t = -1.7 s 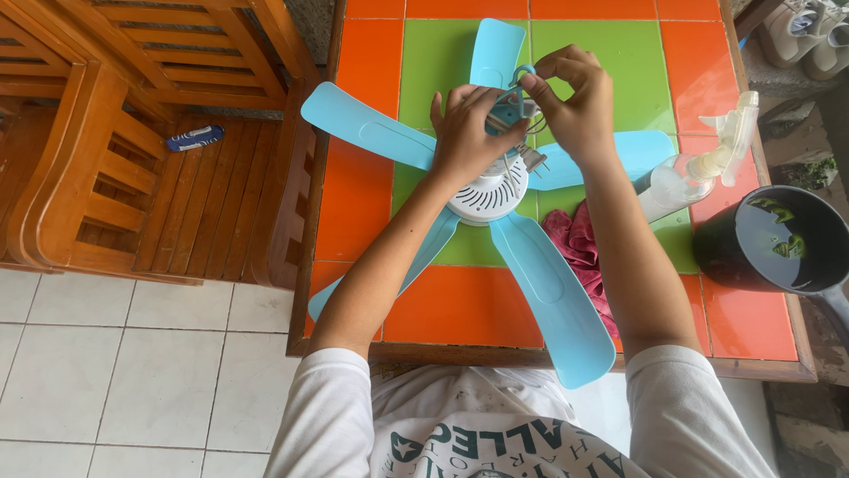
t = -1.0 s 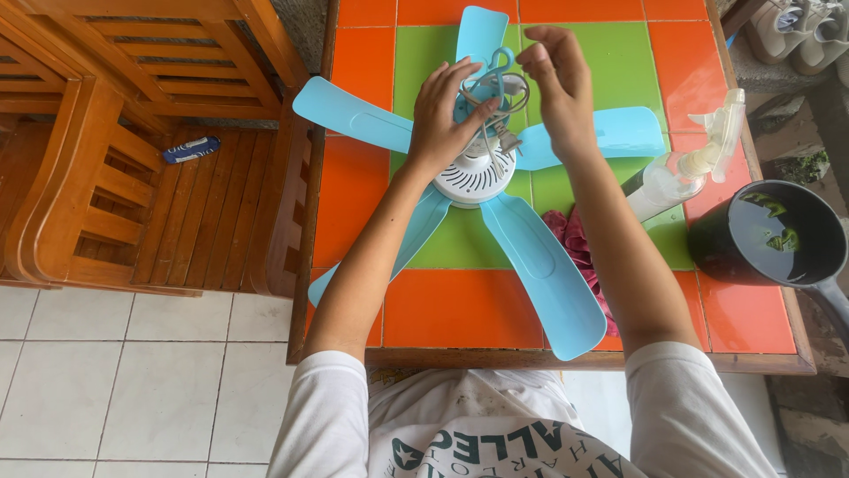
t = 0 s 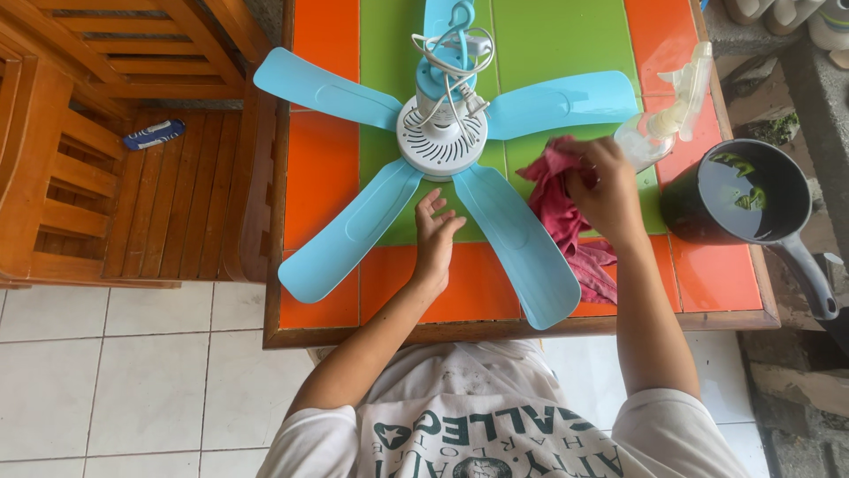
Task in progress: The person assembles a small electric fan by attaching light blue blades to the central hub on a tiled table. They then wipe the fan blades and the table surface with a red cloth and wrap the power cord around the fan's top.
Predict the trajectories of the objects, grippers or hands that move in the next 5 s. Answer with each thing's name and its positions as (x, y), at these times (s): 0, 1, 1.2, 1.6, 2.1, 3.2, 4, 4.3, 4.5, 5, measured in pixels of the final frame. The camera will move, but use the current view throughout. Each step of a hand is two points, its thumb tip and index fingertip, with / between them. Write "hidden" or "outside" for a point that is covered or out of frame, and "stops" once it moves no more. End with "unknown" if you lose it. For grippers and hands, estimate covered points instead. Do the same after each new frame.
light blue electric fan: (442, 134) (440, 126) (432, 120) (434, 104) (435, 107) (432, 104) (427, 103) (424, 105) (424, 103) (431, 101)
red cloth: (562, 210) (537, 236) (536, 235) (521, 226) (493, 234) (501, 205) (510, 224) (498, 229) (471, 214) (491, 252)
left hand: (461, 217)/(442, 192) (426, 187)/(460, 172) (417, 177)/(453, 163) (408, 168)/(444, 158) (416, 170)/(453, 160) (421, 177)/(448, 165) (415, 168)/(454, 158) (418, 171)/(454, 163) (417, 168)/(458, 164) (416, 173)/(444, 162)
right hand: (573, 174)/(562, 147) (456, 189)/(454, 171) (448, 187)/(447, 163) (443, 196)/(435, 181) (466, 167)/(462, 152) (440, 160)/(431, 153) (453, 236)/(445, 229) (468, 242)/(458, 237) (483, 176)/(467, 172) (439, 202)/(428, 165)

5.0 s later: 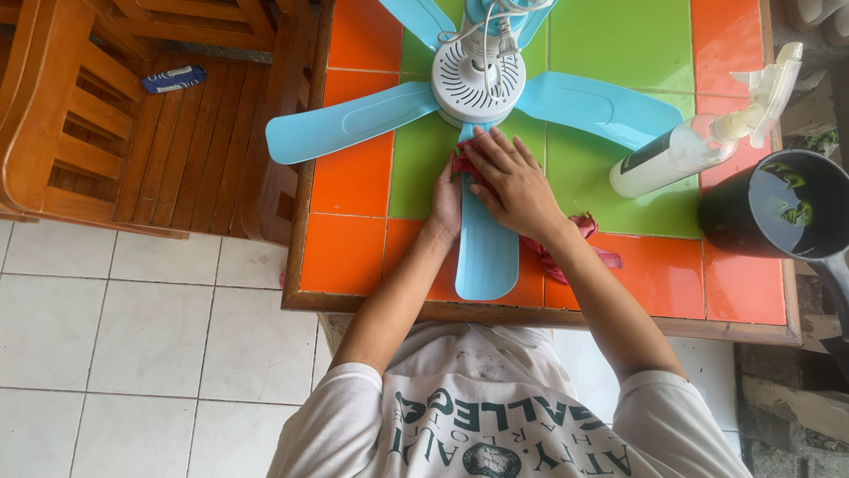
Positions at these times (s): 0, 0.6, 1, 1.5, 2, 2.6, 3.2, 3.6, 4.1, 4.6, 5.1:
red cloth: (547, 250) (561, 246) (575, 232) (574, 233) (561, 245) (571, 239) (555, 252) (548, 255) (570, 233) (531, 219) (563, 224)
left hand: (450, 153)/(481, 145) (452, 149)/(496, 145) (451, 151)/(497, 146) (454, 154)/(486, 145) (450, 151)/(494, 147) (450, 171)/(490, 175) (451, 170)/(497, 171) (452, 170)/(497, 169) (453, 171)/(499, 172) (455, 178)/(495, 180) (451, 179)/(485, 176)
right hand: (477, 187)/(472, 147) (497, 241)/(470, 211) (495, 197)/(472, 171) (488, 177)/(469, 146) (508, 249)/(471, 216) (496, 185)/(476, 164) (490, 261)/(461, 239) (495, 295)/(468, 281) (516, 240)/(491, 223) (536, 167)/(512, 143) (492, 201)/(461, 169)

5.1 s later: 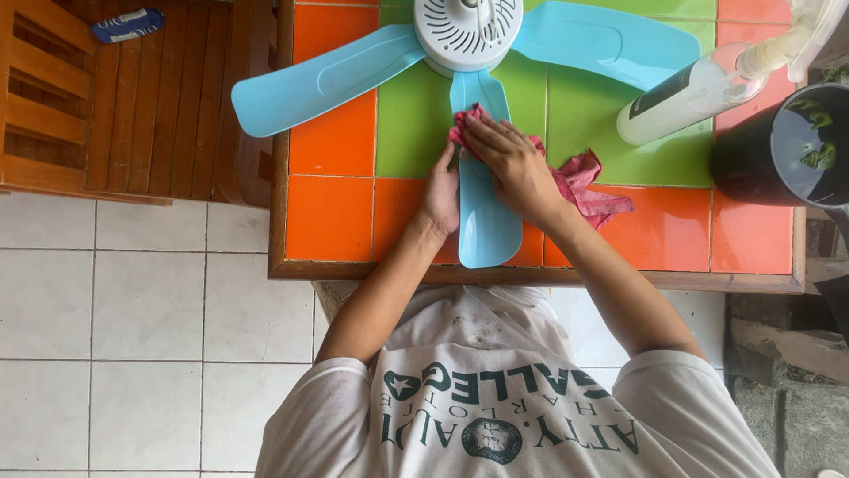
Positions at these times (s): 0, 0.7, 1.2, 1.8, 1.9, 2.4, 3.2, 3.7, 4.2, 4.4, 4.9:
red cloth: (576, 190) (564, 207) (565, 213) (538, 197) (564, 178) (566, 190) (558, 214) (549, 196) (543, 192) (540, 195) (538, 177)
left hand: (449, 138)/(488, 133) (451, 131)/(500, 132) (453, 133)/(502, 137) (458, 137)/(496, 134) (457, 138)/(496, 134) (454, 135)/(499, 136) (453, 133)/(502, 135) (457, 130)/(492, 127) (472, 127)/(476, 103) stops
right hand: (496, 163)/(461, 127) (484, 246)/(463, 215) (508, 266)/(480, 259) (494, 120)/(468, 88) (498, 136)/(468, 106) (509, 192)/(476, 163) (512, 279)/(479, 269) (511, 121)/(483, 92) (492, 128)/(471, 90) (492, 122)/(477, 86) (530, 105)/(510, 86)

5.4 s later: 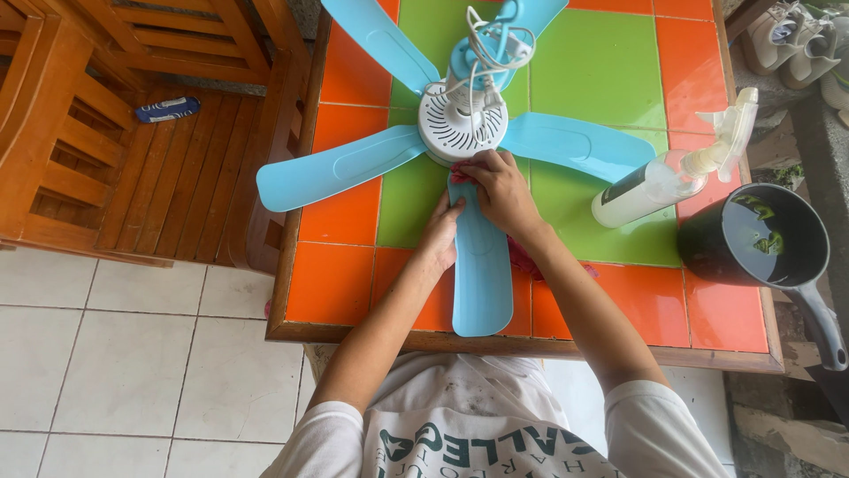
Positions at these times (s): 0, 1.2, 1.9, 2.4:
light blue electric fan: (463, 118) (467, 119) (451, 113) (439, 100)
red cloth: (521, 258) (559, 259) (505, 250) (525, 248)
left hand: (462, 198)/(460, 176) (465, 198)/(461, 174) (446, 187)/(437, 168) (427, 171)/(423, 155)
right hand: (482, 183)/(461, 168) (503, 220)/(482, 200) (509, 220)/(485, 205) (536, 186)/(513, 172)

